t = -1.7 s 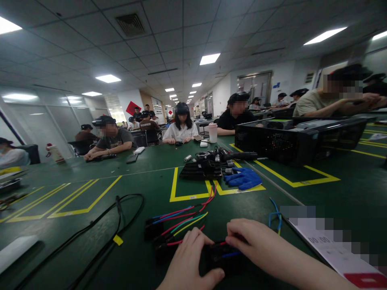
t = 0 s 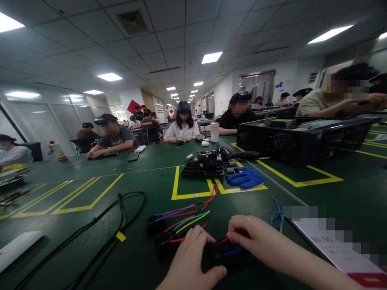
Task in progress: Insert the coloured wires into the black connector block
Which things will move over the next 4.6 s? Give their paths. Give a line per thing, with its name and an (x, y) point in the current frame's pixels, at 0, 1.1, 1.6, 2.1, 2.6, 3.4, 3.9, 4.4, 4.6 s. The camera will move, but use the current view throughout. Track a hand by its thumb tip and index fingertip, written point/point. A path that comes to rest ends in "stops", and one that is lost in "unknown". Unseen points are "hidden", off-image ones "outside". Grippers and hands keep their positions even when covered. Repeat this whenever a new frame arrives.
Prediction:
red wire: (225, 240) hidden hidden hidden hidden hidden (237, 239) (235, 237) (235, 241)
right hand: (229, 233)/(233, 243) (225, 235)/(228, 244) (223, 240)/(225, 247) (222, 240)/(226, 245) (220, 242)/(223, 248) (224, 240)/(228, 238) (247, 231)/(252, 240) (241, 226)/(248, 234) (245, 228)/(251, 239)

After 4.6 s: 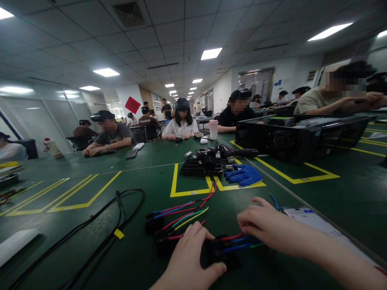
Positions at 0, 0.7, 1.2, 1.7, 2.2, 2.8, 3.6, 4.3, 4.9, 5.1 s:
red wire: (234, 237) (224, 237) (225, 237) (225, 237) (224, 236) (224, 236) (223, 237) (252, 219) stops
right hand: (244, 224)/(249, 234) (230, 238)/(235, 244) (234, 234)/(235, 241) (233, 231)/(232, 238) (232, 234)/(231, 242) (231, 231)/(230, 240) (230, 231)/(230, 240) (220, 238)/(223, 245) (222, 240)/(223, 245) (222, 241)/(224, 246)

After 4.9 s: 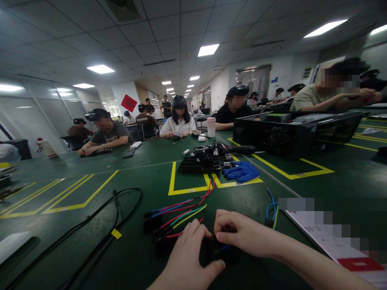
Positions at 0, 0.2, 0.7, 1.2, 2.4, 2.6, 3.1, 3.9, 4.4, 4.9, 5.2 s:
black connector block: (218, 251) (218, 250) (218, 251) (219, 249) (214, 246) (214, 246) (214, 246) stops
red wire: (249, 217) (249, 217) (248, 217) (233, 220) (224, 222) stops
blue wire: (224, 248) (224, 248) (224, 248) (224, 248) (223, 241) (223, 242) (231, 236) stops
left hand: (219, 267)/(213, 244) (220, 268)/(213, 244) (220, 268)/(213, 245) (220, 268)/(213, 244) (214, 262)/(211, 239) (214, 262)/(211, 239) (215, 263)/(210, 239) (212, 262)/(208, 239) stops
right hand: (219, 237)/(221, 242) (220, 238)/(222, 243) (218, 236)/(219, 243) (217, 218)/(215, 225) (233, 239)/(227, 243) (232, 242)/(228, 246) (239, 232)/(238, 237) (236, 232)/(236, 238) (237, 231)/(236, 238) (236, 229)/(236, 236) (235, 228)/(235, 235)

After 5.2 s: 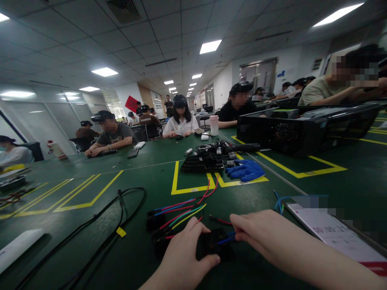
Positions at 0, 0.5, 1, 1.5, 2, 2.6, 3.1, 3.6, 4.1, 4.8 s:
black connector block: (214, 244) (214, 244) (214, 245) (215, 248) (216, 258) (209, 249) stops
blue wire: (231, 238) (229, 236) (227, 222) (222, 204) (257, 197) (244, 195) stops
lighter blue wire: (278, 198) (278, 198) (278, 198) (278, 198) (278, 198) (229, 237) (230, 237) (226, 241) stops
left hand: (214, 261)/(210, 238) (214, 261)/(210, 239) (214, 260)/(210, 237) (213, 263)/(210, 242) (212, 275)/(209, 254) (208, 269)/(205, 245) (209, 265)/(206, 245) (214, 270)/(210, 243) stops
right hand: (238, 228)/(238, 235) (238, 227)/(239, 235) (235, 217)/(237, 225) (241, 204)/(224, 202) (233, 206)/(221, 209) (237, 235)/(241, 243) (236, 231)/(241, 241) (233, 237)/(238, 245) stops

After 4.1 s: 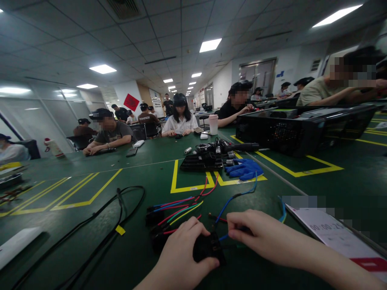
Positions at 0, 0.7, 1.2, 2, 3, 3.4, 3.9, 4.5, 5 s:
lighter blue wire: (225, 237) (225, 237) (225, 238) (224, 238) (226, 238) (224, 237) (226, 238) (222, 239) (280, 207)
right hand: (232, 233)/(239, 242) (232, 232)/(237, 241) (232, 232)/(236, 241) (232, 230)/(236, 240) (232, 230)/(237, 240) (230, 228)/(235, 238) (232, 231)/(235, 240) (227, 236)/(231, 248) (222, 236)/(227, 250)

